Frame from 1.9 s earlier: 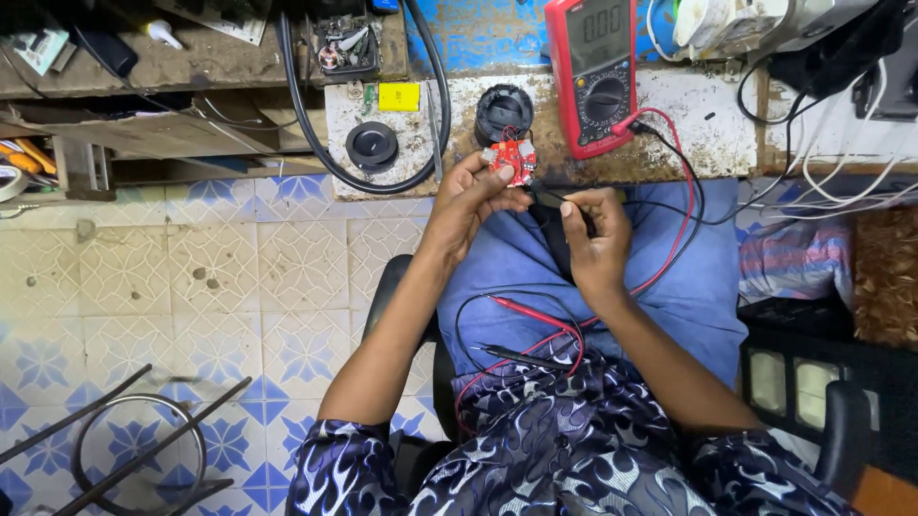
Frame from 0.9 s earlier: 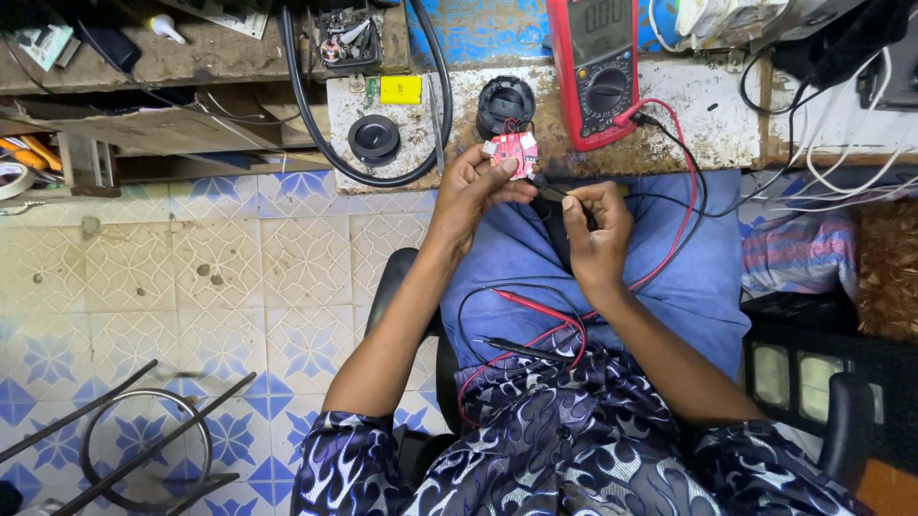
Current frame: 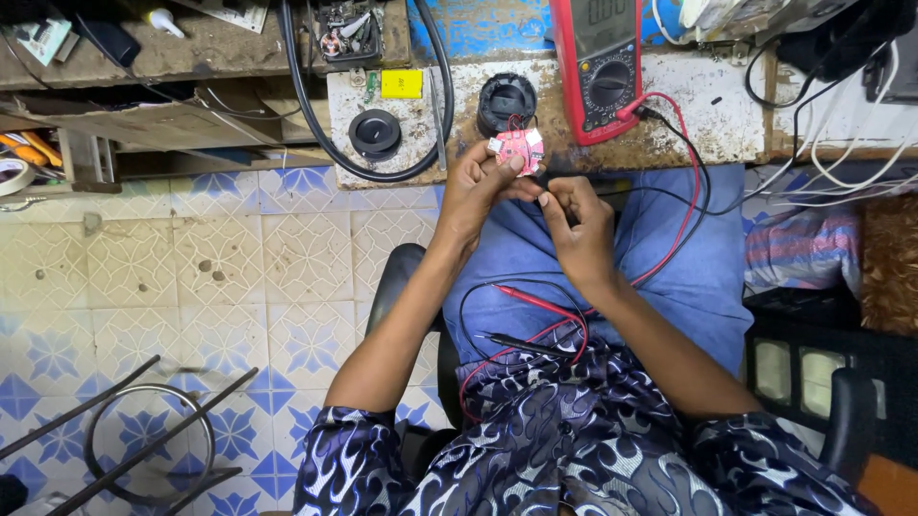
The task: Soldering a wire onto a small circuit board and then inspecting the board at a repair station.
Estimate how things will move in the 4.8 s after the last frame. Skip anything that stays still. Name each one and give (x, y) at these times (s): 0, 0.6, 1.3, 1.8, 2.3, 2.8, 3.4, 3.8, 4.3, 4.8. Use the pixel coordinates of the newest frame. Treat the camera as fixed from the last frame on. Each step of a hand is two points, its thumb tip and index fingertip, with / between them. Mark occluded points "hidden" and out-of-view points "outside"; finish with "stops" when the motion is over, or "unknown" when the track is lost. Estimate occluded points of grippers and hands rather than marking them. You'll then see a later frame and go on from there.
thin black cable with plug: (545, 183) (539, 180) (534, 174) (532, 171) (554, 166) stops
right hand: (547, 194)/(550, 190) (544, 185)/(551, 181) (538, 182)/(542, 179) (538, 181)/(543, 176) (579, 153)/(563, 168) (588, 153)/(571, 166) stops

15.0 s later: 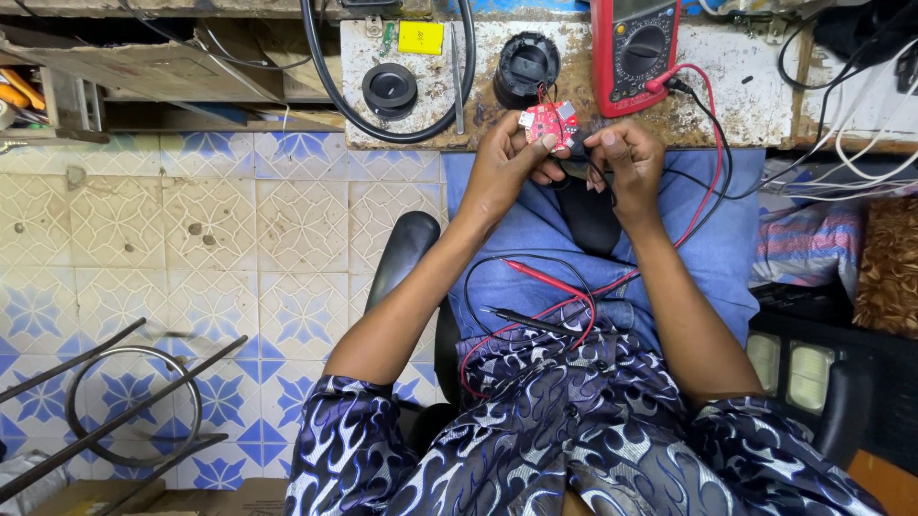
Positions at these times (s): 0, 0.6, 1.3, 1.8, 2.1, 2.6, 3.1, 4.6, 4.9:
small red circuit board: (549, 123) (548, 123) (545, 123) (538, 117) (530, 116) (530, 118) (535, 119) stops
thin black cable with plug: (579, 139) (579, 139) (580, 139) (577, 144) (573, 153) (576, 150) (578, 145) (567, 145) (557, 141)
left hand: (556, 137)/(551, 124) (554, 136)/(551, 121) (551, 135)/(547, 119) (542, 129)/(537, 112) (526, 124)/(528, 111) (534, 127)/(527, 121) (543, 129)/(533, 118) (544, 129)/(530, 117) (541, 124)/(526, 111)
right hand: (609, 130)/(591, 141) (609, 130)/(590, 142) (611, 133)/(592, 142) (612, 133)/(592, 143) (612, 137)/(592, 146) (612, 138)/(593, 145) (613, 135)/(592, 144) (592, 144)/(576, 154) (565, 148)/(557, 156)

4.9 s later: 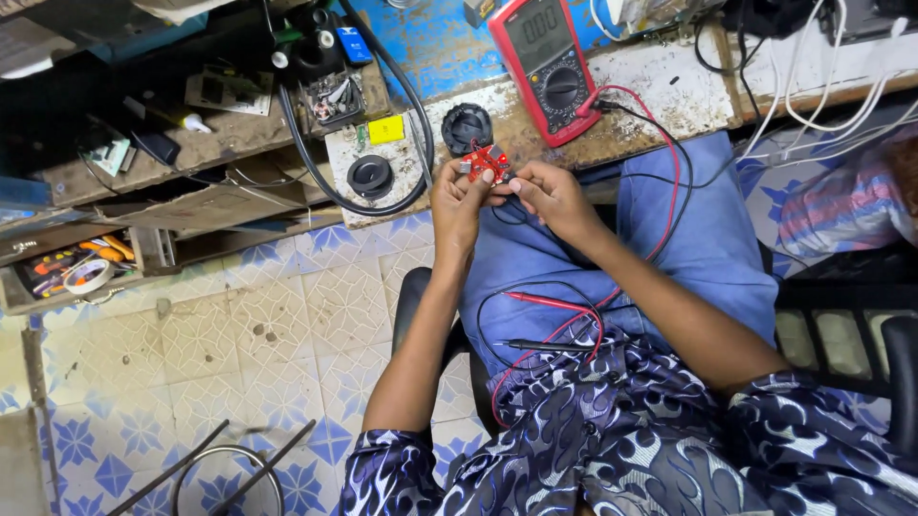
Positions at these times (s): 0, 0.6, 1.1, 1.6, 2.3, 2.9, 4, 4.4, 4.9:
small red circuit board: (485, 163) (483, 168) (483, 168) (466, 162) (461, 161) (460, 161) (443, 145) (451, 110) (446, 113)
thin black cable with plug: (509, 179) (506, 185) (507, 185) (503, 191) (495, 252) stops
red digital multimeter: (545, 67) (545, 67) (545, 67) (545, 67) (545, 67) (580, 58) (569, 60) stops
left hand: (489, 170)/(477, 163) (486, 172)/(475, 164) (487, 171)/(477, 167) (471, 166)/(462, 164) (463, 165)/(461, 163) (460, 164)/(457, 159) (411, 163)/(427, 146) (418, 157)/(424, 150) (414, 157)/(414, 150)
right hand: (516, 183)/(513, 191) (504, 178)/(501, 183) (505, 179)/(501, 185) (506, 188)/(502, 196) (513, 126)/(551, 71) (562, 103)/(596, 25) (462, 156)/(456, 136) (462, 105)/(460, 87) (452, 99)/(451, 88)

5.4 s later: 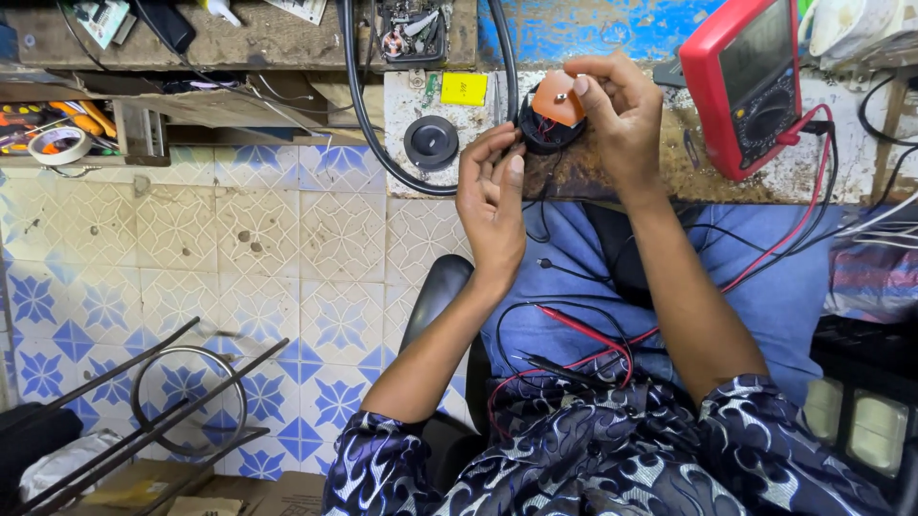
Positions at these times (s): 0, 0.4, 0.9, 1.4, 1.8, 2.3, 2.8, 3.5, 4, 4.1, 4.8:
small red circuit board: (559, 97) (555, 99) (552, 106) (551, 108) (556, 109) (558, 110) (553, 108) (552, 108) (557, 115) (558, 119) (571, 131)
round black plastic housing: (546, 123) (547, 128) (544, 127) (547, 126) (548, 124) (547, 124) (546, 124) (546, 127) (550, 132) (550, 134) (535, 157)
left hand: (511, 160)/(509, 141) (518, 158)/(511, 128) (522, 164)/(504, 117) (527, 163)/(519, 120) (529, 161)/(520, 121) (530, 165)/(524, 126) (523, 163)/(515, 124) (523, 162)/(523, 123) (540, 165)/(527, 120) (543, 164)/(528, 118) (560, 157)/(543, 113)
right hand: (578, 76)/(566, 67) (578, 75)/(560, 67) (575, 89)/(551, 73) (559, 107)/(546, 72) (563, 107)/(548, 72) (560, 108)/(548, 75) (547, 108)/(542, 77) (543, 107)/(543, 77) (590, 103)/(556, 83) (595, 102)/(561, 86) (603, 112)/(586, 107)

